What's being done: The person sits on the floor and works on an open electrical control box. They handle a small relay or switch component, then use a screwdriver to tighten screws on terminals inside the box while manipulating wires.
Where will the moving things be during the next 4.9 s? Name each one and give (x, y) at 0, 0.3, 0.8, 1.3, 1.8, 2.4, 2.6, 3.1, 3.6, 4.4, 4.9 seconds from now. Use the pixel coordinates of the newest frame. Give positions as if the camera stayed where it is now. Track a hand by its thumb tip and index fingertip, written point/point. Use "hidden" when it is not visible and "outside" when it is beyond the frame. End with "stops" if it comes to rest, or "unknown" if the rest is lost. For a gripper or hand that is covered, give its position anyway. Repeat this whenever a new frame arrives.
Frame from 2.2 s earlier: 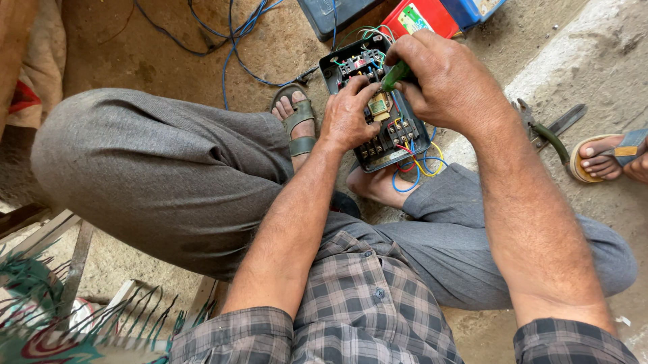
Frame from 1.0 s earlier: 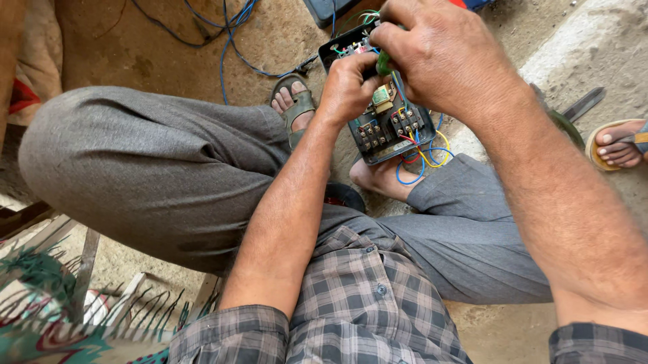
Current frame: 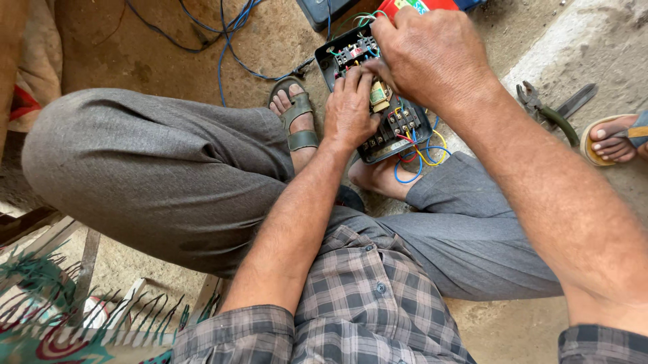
left hand: (377, 116)/(372, 71) (376, 117)/(369, 71) (380, 124)/(371, 70) (379, 121)/(369, 67) (383, 118)/(370, 71) (381, 118)/(371, 68) (384, 119)/(367, 75) (382, 119)/(373, 71) (380, 118)/(367, 66) (385, 116)/(369, 62) (386, 94)/(375, 37)
right hand: (375, 68)/(392, 37) (377, 58)/(383, 35) (379, 63)/(377, 43) (378, 68)/(391, 44) (388, 57)/(390, 38) (386, 59)/(383, 31) (377, 73)/(382, 41) (379, 63)/(386, 37) (377, 67)/(372, 40) (381, 53)/(387, 41) (385, 37)/(386, 7)

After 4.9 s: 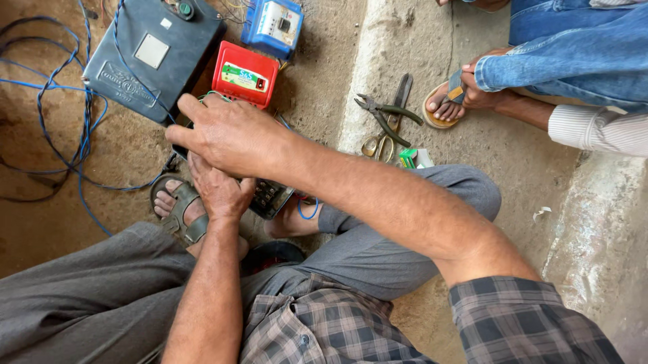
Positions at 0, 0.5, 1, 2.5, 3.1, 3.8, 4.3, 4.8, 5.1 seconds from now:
left hand: (253, 169)/(214, 138) (238, 171)/(233, 167) stops
right hand: (198, 149)/(180, 133) (221, 160)/(216, 154) (219, 178)/(200, 158) (215, 175)/(192, 164) (212, 179)/(206, 151) (230, 163)/(211, 151) (222, 171)/(199, 155) (207, 175)/(192, 147) (216, 180)/(200, 155)

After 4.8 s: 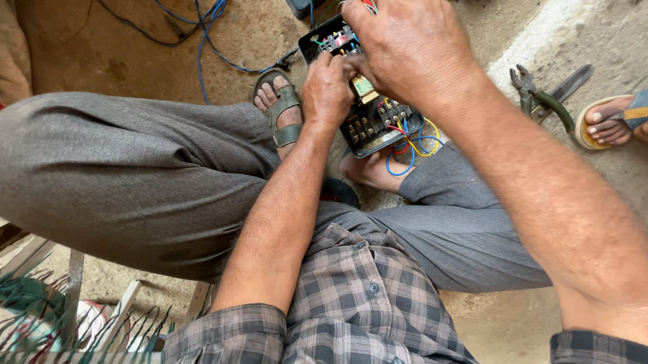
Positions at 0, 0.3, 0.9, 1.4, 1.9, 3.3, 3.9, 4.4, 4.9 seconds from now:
open black electrical control box: (361, 86) (361, 86) (362, 84) (366, 84) (392, 70) (393, 69) (395, 69) (401, 69) (407, 58)
green-handled screwdriver: (366, 59) (362, 61) (368, 49) (511, 45) (499, 37) stops
left hand: (350, 70)/(345, 67) (349, 71)/(347, 63) (317, 64)/(300, 64) (336, 92)/(330, 82) (383, 83)/(349, 78) (396, 77)/(358, 76) (388, 94)/(372, 95) (367, 88)/(367, 94) (372, 76)/(361, 104)
right hand: (354, 58)/(362, 13) (357, 68)/(361, 28) (360, 66)/(365, 23) (543, 40)/(587, 22) (461, 72)/(481, 61) (413, 71)/(423, 50) (401, 77)/(420, 46) (402, 79)/(411, 46) (408, 73)/(423, 45)

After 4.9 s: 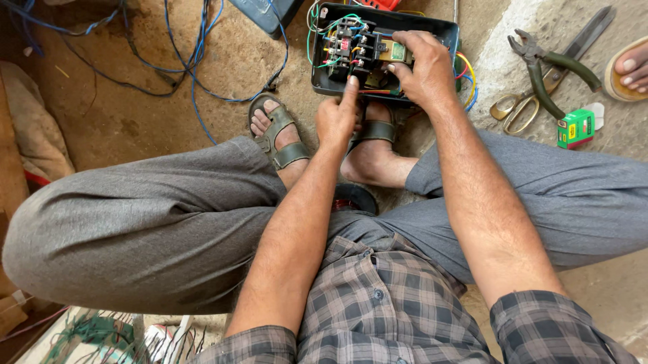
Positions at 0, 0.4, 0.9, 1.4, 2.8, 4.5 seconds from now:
green-handled screwdriver: (456, 18) (456, 18) (456, 18) (456, 18) (461, 28) (396, 87)
left hand: (355, 82)/(354, 111) (366, 66)/(355, 63) (377, 68)/(382, 27) (377, 68)/(384, 26) (376, 70)/(383, 30) (402, 42)/(405, 19)
right hand: (390, 69)/(397, 38) (389, 70)/(398, 42) (388, 66)/(391, 38) (406, 62)/(412, 35) (468, 50)/(481, 29) (436, 37)/(417, 26)

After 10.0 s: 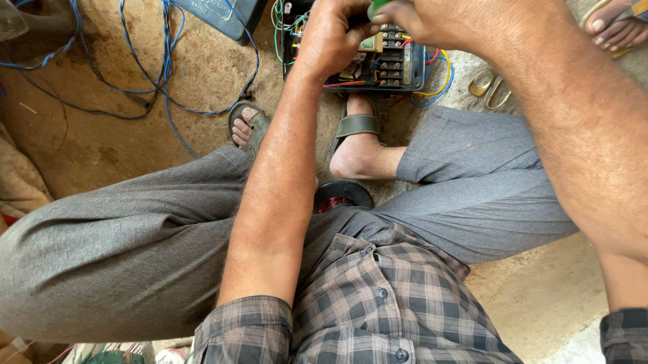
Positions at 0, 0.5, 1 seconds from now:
left hand: (380, 26)/(378, 12) (374, 26)/(373, 8) (354, 53)/(354, 31)

